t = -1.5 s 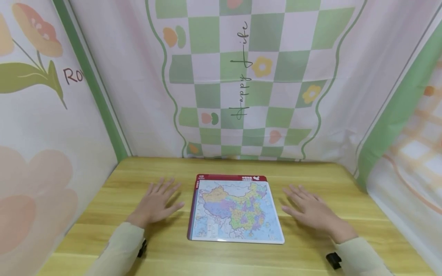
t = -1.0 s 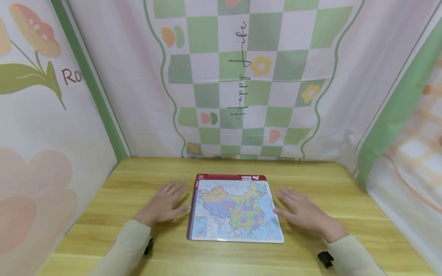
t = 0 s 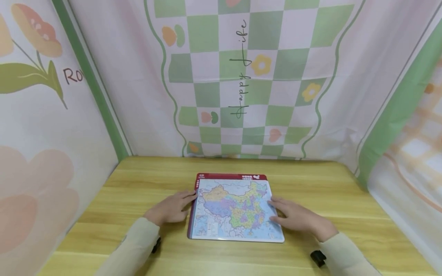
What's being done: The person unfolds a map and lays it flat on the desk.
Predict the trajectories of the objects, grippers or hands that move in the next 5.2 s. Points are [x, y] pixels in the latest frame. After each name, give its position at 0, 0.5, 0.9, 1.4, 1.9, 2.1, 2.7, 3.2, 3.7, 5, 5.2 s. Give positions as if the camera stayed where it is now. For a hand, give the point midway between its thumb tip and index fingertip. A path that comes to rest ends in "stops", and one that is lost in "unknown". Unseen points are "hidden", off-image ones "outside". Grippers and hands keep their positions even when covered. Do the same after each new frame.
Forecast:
left hand: [203, 202] [203, 203] [203, 205] [206, 209] [210, 213] [211, 215] [214, 218] [214, 215] [210, 205] [208, 194] [208, 193]
right hand: [278, 209] [278, 209] [278, 205] [277, 200] [274, 192] [273, 190] [269, 186] [269, 186] [273, 193] [295, 210] [295, 210]

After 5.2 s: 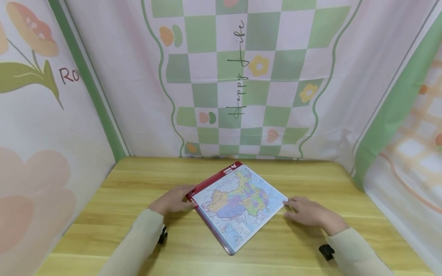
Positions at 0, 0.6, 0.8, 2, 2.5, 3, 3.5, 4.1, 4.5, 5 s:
left hand: [207, 195] [206, 198] [205, 200] [205, 212] [205, 216] [206, 219] [206, 209] [208, 196] [210, 192] [211, 194]
right hand: [293, 209] [292, 206] [291, 204] [284, 196] [279, 192] [277, 189] [278, 194] [280, 204] [277, 210] [278, 212]

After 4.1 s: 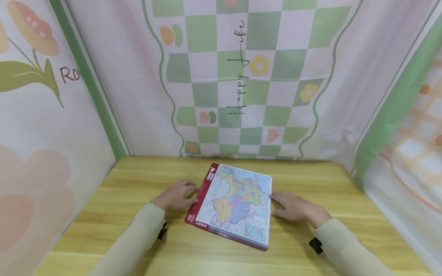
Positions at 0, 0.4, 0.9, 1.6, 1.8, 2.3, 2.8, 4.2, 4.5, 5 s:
right hand: [279, 203] [276, 209] [277, 211] [275, 205] [274, 203] [273, 201] [273, 198] [275, 192] stops

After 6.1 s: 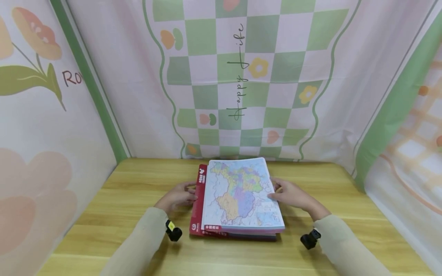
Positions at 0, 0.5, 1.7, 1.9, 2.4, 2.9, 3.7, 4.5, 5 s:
left hand: [206, 191] [201, 191] [184, 190] [182, 189] [174, 188] [167, 187] [156, 186] [145, 186] [146, 188]
right hand: [277, 185] [282, 181] [296, 175] [298, 175] [304, 175] [314, 177] [323, 184] [333, 193] [336, 194]

